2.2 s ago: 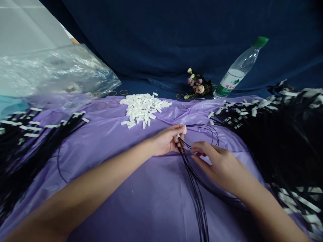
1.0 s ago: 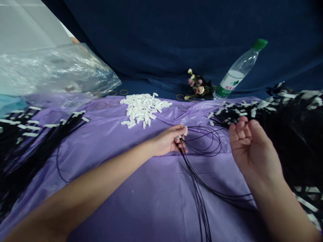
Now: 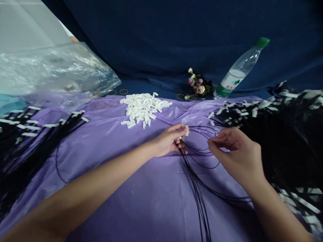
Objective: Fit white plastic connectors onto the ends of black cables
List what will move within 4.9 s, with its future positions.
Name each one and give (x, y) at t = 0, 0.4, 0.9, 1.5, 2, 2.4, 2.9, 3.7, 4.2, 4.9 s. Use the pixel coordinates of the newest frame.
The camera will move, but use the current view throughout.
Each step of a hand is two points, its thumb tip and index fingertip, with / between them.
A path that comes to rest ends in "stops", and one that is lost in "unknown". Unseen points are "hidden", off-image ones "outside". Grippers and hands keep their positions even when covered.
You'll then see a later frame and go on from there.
black cable bundle with white connectors: (192, 151) (192, 151) (192, 152) (192, 152) (193, 154) (194, 156) (194, 158) (189, 153) (190, 148) (191, 149)
left hand: (190, 129)/(187, 135) (190, 129)/(187, 135) (191, 129)/(187, 134) (191, 130)/(188, 136) (192, 132)/(189, 136) (194, 135)/(191, 139) (196, 139)/(193, 143) (189, 128)/(186, 133) stops
right hand: (209, 143)/(217, 140) (210, 143)/(218, 140) (209, 145)/(216, 141) (212, 143)/(217, 139) (215, 143)/(217, 142) (212, 140)/(213, 137) (205, 142)/(206, 143) (196, 163)/(194, 158) (203, 150)/(206, 145) (287, 119)/(268, 122)

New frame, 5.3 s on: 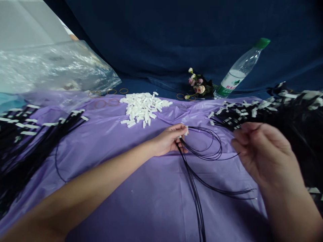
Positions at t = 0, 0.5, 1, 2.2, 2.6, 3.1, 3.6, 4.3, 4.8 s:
black cable bundle with white connectors: (191, 150) (192, 152) (193, 153) (193, 156) (189, 151) (193, 151) (195, 153) stops
left hand: (190, 128)/(187, 134) (191, 132)/(188, 136) (191, 134)/(188, 137) (194, 137)/(190, 140) (189, 130)/(186, 135) (189, 129)/(185, 135) (190, 130)/(185, 136) (193, 130)/(187, 133) (191, 131)/(188, 136)
right hand: (249, 132)/(244, 129) (208, 143)/(211, 133) (207, 143)/(210, 134) (205, 143)/(204, 137) (193, 167)/(183, 167) (218, 132)/(222, 123) (232, 130)/(230, 127) (212, 138)/(209, 133) (209, 140)/(207, 135)

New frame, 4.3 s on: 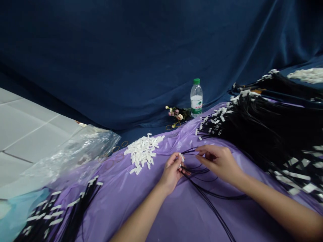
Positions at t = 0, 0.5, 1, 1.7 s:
left hand: (183, 155)/(183, 159) (183, 157)/(185, 160) (186, 158)/(188, 162) (186, 159)/(189, 163)
right hand: (198, 156)/(195, 152) (199, 158)/(195, 154) (197, 160)/(190, 157) (196, 160)/(190, 160)

